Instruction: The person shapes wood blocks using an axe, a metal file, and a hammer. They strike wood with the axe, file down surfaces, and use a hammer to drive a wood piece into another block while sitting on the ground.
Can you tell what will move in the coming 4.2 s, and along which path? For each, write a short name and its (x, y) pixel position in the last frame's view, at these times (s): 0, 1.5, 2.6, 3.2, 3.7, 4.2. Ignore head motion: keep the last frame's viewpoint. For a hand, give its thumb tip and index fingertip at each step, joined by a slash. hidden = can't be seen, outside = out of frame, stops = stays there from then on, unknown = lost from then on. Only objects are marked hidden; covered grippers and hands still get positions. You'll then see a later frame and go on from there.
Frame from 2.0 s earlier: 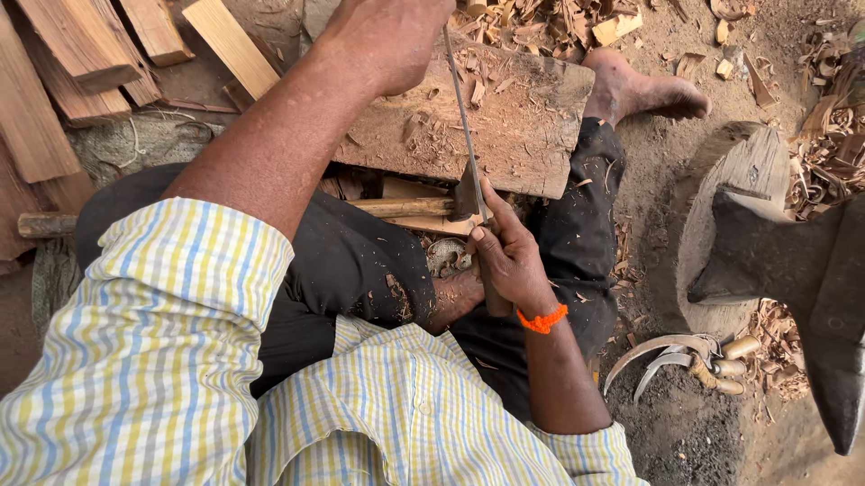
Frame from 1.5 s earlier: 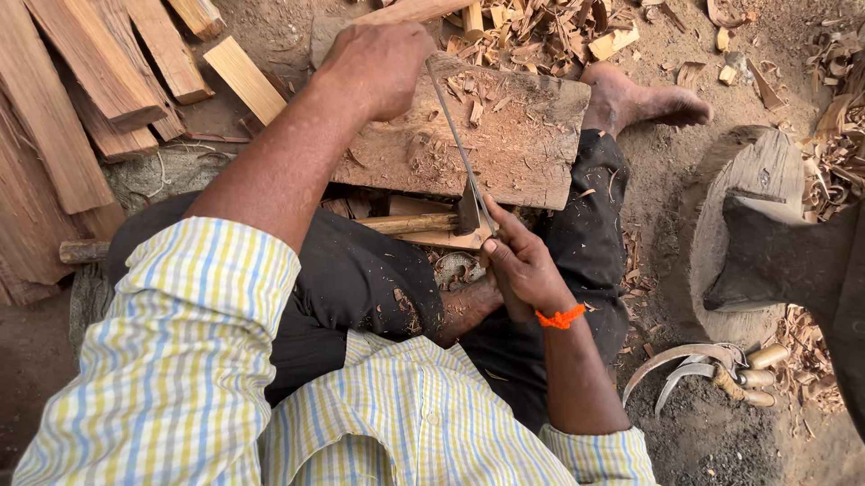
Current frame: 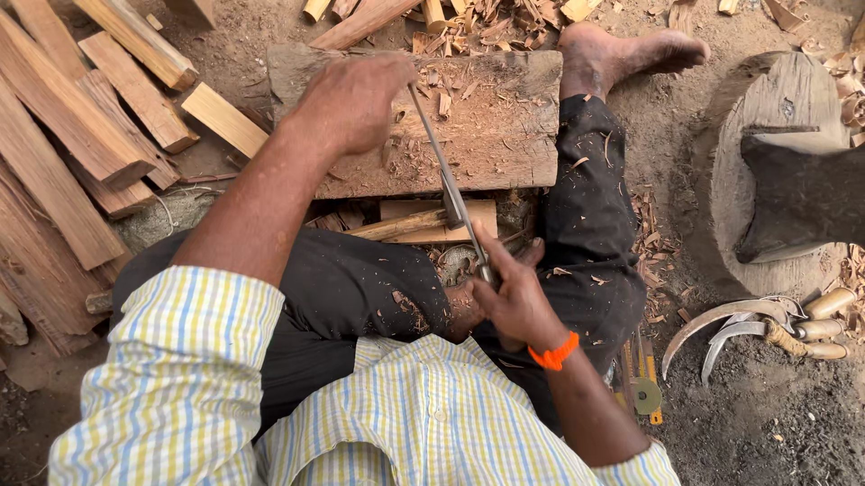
long metal file with wooden handle: (457, 200) (480, 244) (464, 205) (519, 237) (543, 234) (596, 255)
wooden-handled axe (adze): (395, 227) (395, 227) (395, 227) (395, 227) (395, 227) (403, 151)
left hand: (384, 114)/(408, 79) (398, 148)/(431, 131) (397, 116)/(417, 86) (125, 324)/(155, 325) (188, 304)/(203, 303) (361, 142)/(364, 148)
right hand: (473, 287)/(479, 226) (492, 330)/(503, 262) (482, 291)/(490, 229) (490, 298)/(522, 242) (507, 284)/(545, 231) (553, 305)/(600, 254)

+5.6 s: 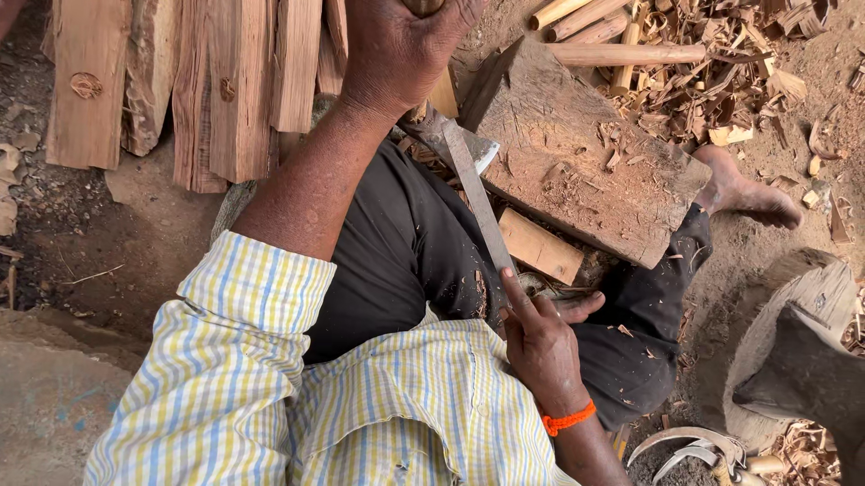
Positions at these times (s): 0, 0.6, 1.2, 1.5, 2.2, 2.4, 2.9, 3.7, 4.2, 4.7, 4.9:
long metal file with wooden handle: (489, 229) (467, 198) (477, 138) (466, 192) (503, 195) (493, 209) (491, 184) (494, 179) (503, 212) (585, 204) (709, 363)
wooden-handled axe (adze): (422, 81) (421, 81) (422, 65) (420, 59) (304, 50) (308, 51) (317, 62) (329, 56) (335, 55) (348, 66) (364, 87)
left hand: outside/(436, 41) outside/(439, 42) (481, 8)/(462, 9) (475, 13)/outside (346, 12)/(326, 46) (355, 13)/(334, 43) (369, 20)/(346, 44) (382, 19)/(356, 44) (398, 31)/(374, 72) (404, 59)/(379, 77) (474, 128)/(458, 106)
right hand: (505, 315)/(506, 272) (478, 258)/(478, 214) (491, 215)/(487, 172) (485, 254)/(483, 210) (487, 260)/(502, 208) (478, 269)/(491, 217) (473, 240)/(489, 188) (465, 241)/(490, 190) (531, 292)/(529, 246) (573, 278)/(597, 236) (632, 416)/(692, 409)

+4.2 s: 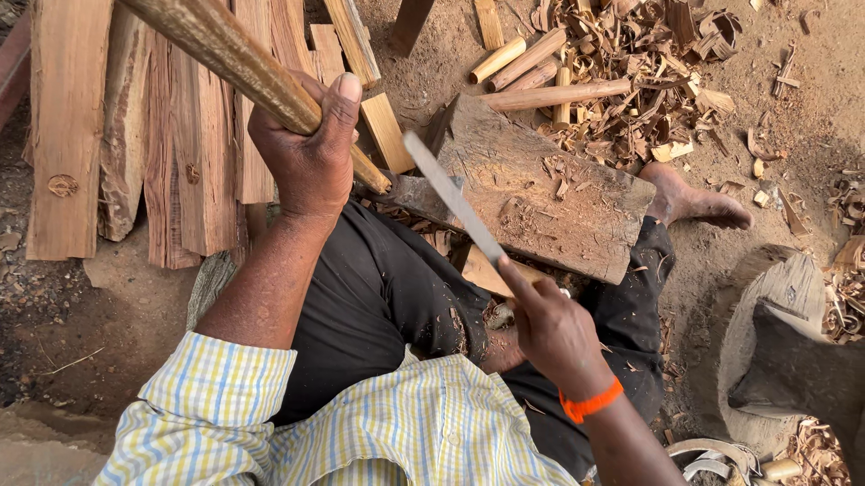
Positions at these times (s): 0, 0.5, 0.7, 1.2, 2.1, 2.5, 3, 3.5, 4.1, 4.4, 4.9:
long metal file with wooden handle: (476, 229) (548, 210) (685, 340) (511, 485) outside stops
wooden-handled axe (adze): (300, 111) (328, 141) (377, 178) (609, 398) outside outside (589, 404) outside outside outside outside
left hand: (351, 87)/(335, 124) (361, 109)/(341, 127) (433, 159)/(417, 141) (626, 395)/(600, 398) (612, 385)/(610, 330) (662, 346)/(673, 326) (531, 400)/(534, 395) (192, 256)/(187, 247) (332, 243)/(337, 242) (338, 225)/(346, 224) (308, 181)/(330, 178)
right hand: (514, 301)/(504, 258) (551, 282)/(565, 239) (630, 406)/(684, 390) outside outside outside outside/(542, 455) outside (748, 485)/(810, 424) outside/(773, 432) (730, 480)/(775, 424)

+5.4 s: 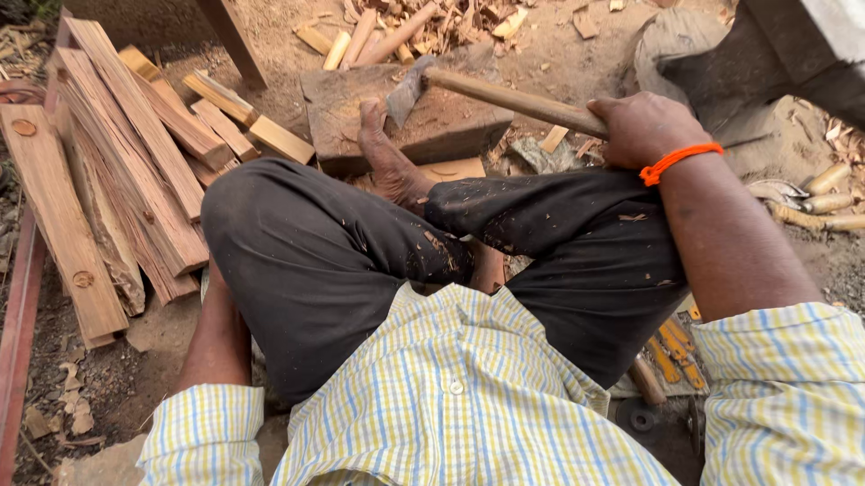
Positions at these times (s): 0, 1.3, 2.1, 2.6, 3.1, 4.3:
left hand: (235, 193)/(260, 187) (406, 238)/(380, 231) (426, 290)/(425, 265) (433, 273)/(444, 247) (472, 262)/(475, 252) (350, 226)/(341, 198)
right hand: (613, 148)/(595, 110) (475, 200)/(468, 179) (475, 236)/(459, 219) (470, 230)/(457, 211) (472, 191)/(460, 162) (386, 242)/(406, 212)

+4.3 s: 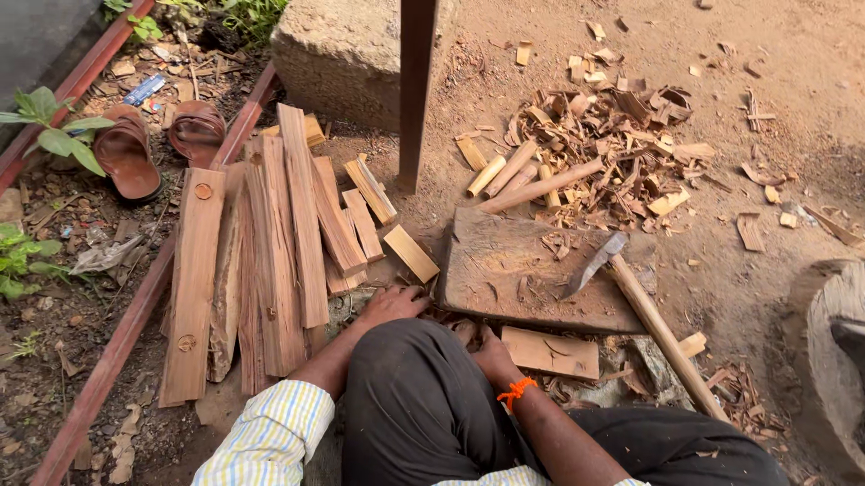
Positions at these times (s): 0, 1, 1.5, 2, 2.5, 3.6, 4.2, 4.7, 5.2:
wooden-handled axe (adze): (651, 321) (651, 321) (651, 321) (651, 321) (651, 321) (651, 321) (651, 321) (651, 321) (638, 335)
rectangular wood block with a rough split face: (550, 354) (550, 354) (550, 354) (550, 354) (550, 354) (493, 277) (436, 237) (421, 215) (413, 230)
handful of wood shavings: (462, 331) (441, 311) (428, 299) hidden hidden hidden hidden hidden hidden
left hand: (426, 328)/(425, 295) (414, 310)/(421, 299) (420, 312)/(437, 283) (500, 250)/(490, 236) (480, 386)/(474, 376) (459, 321)/(456, 264) (425, 242)/(420, 218) (409, 236)/(414, 218) (412, 252)/(421, 227)
right hand: (453, 352)/(480, 324) (403, 323)/(414, 312) (426, 326)/(422, 315) (550, 291)/(551, 260) (501, 383)/(487, 368) (506, 369)/(473, 346) (465, 356)/(440, 340) (498, 284)/(500, 241) (650, 363)/(660, 315)

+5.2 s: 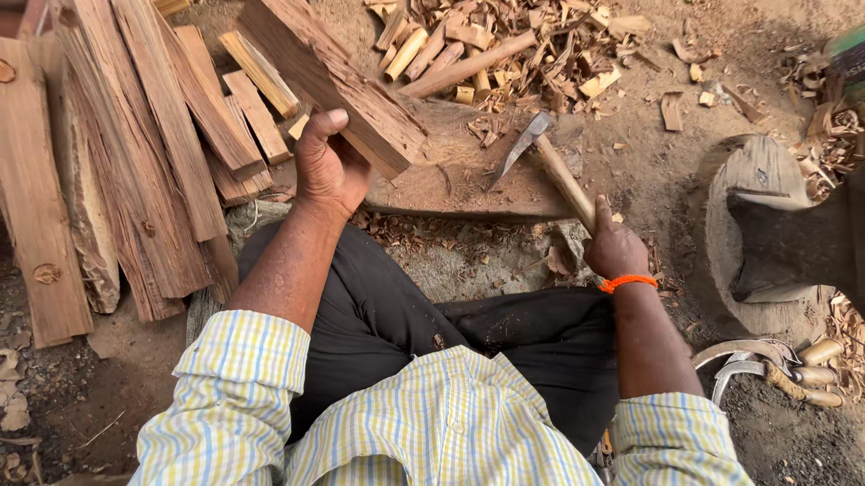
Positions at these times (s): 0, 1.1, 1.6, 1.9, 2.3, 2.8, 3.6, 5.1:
wooden-handled axe (adze): (584, 209) (581, 278) (595, 225) (614, 193) (559, 242) (529, 304) (567, 253) (561, 256)
rectangular wood block with a rough split face: (335, 81) (306, 95) (371, 24) (371, 17) (337, 80) (333, 213) (475, 187) (445, 162)
left hand: (339, 117)/(348, 87) (293, 122)/(306, 76) (329, 93)/(343, 55) (294, 51)/(307, 39) (285, 147)/(297, 112) (333, 251)/(313, 206) (436, 200)/(459, 176) (437, 154)/(431, 128)
right hand: (590, 237)/(605, 190) (559, 275)/(592, 221) (575, 253)/(616, 208) (588, 239)/(635, 201) (546, 274)/(579, 232) (513, 319)/(530, 271) (555, 304)/(570, 252) (549, 301)/(565, 251)

